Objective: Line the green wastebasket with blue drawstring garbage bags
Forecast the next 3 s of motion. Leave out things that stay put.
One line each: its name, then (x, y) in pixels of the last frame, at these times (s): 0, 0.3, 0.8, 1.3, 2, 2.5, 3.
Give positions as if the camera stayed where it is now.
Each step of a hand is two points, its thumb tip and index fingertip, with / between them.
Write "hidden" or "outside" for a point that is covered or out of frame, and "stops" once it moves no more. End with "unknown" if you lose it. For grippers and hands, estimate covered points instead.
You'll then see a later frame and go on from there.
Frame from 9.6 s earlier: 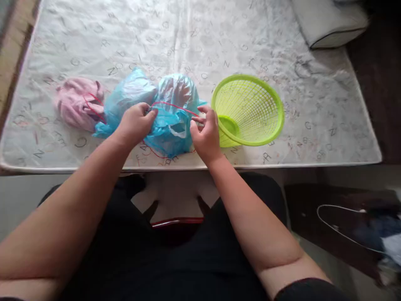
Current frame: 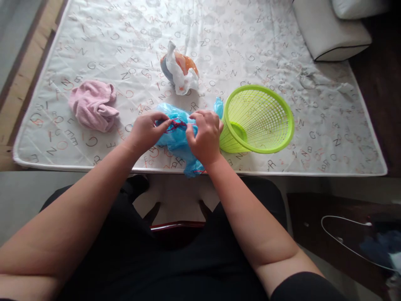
blue drawstring garbage bag: (172, 127) (173, 128) (169, 128) (171, 127) (165, 125) (171, 127) (163, 121)
left hand: (171, 122)/(169, 124) (170, 124)/(169, 126) (155, 116)/(149, 120) (172, 127)/(165, 131) (139, 85)/(139, 99) (156, 98)/(157, 101) (180, 132)/(178, 135)
right hand: (190, 125)/(187, 122) (186, 125)/(188, 130) (192, 134)/(189, 135) (183, 121)/(193, 127) (180, 126)/(186, 129) (170, 144)/(169, 134) (187, 112)/(188, 125)

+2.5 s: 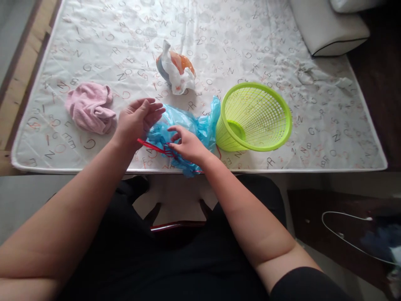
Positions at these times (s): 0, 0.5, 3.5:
blue drawstring garbage bag: (168, 127) (160, 122) (168, 53)
left hand: (152, 98)/(152, 102) (177, 132)/(176, 135) (124, 87)/(119, 79)
right hand: (168, 144)/(166, 134) (183, 112)/(185, 124) (201, 102)/(201, 105)

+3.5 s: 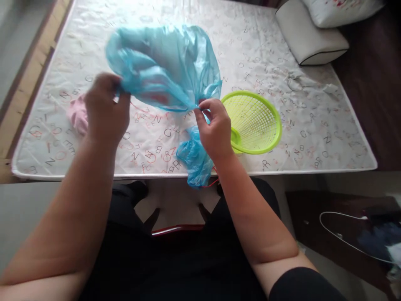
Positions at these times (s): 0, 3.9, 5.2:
blue drawstring garbage bag: (196, 158) (196, 158) (197, 141)
blue drawstring garbage bag: (166, 69) (147, 148) (114, 144)
left hand: (126, 98)/(121, 91) (147, 118)/(138, 99) (178, 138)/(175, 135)
right hand: (196, 110)/(196, 113) (174, 143)/(174, 133) (176, 151)/(169, 135)

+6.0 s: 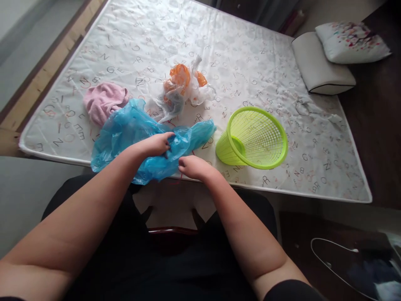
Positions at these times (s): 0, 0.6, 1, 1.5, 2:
blue drawstring garbage bag: (179, 146) (183, 132) (191, 135) stops
left hand: (172, 150)/(177, 136) (165, 113)/(166, 112) (186, 144)/(187, 130) (181, 135)/(184, 127) (166, 124)/(177, 118)
right hand: (179, 167)/(180, 170) (187, 150)/(185, 148) (199, 137)/(200, 135) (210, 139)/(206, 133) (214, 132)/(212, 132)

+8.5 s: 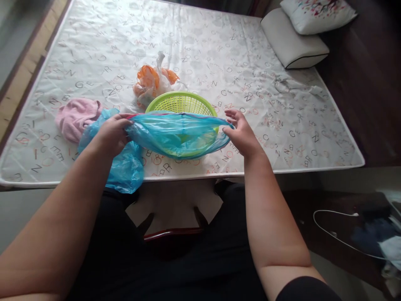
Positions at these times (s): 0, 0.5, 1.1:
blue drawstring garbage bag: (179, 134) (178, 135) (175, 142)
left hand: (134, 124)/(134, 114) (150, 129)/(146, 118) (140, 122)/(134, 123)
right hand: (222, 128)/(223, 113) (206, 125)/(207, 118) (207, 119)/(214, 122)

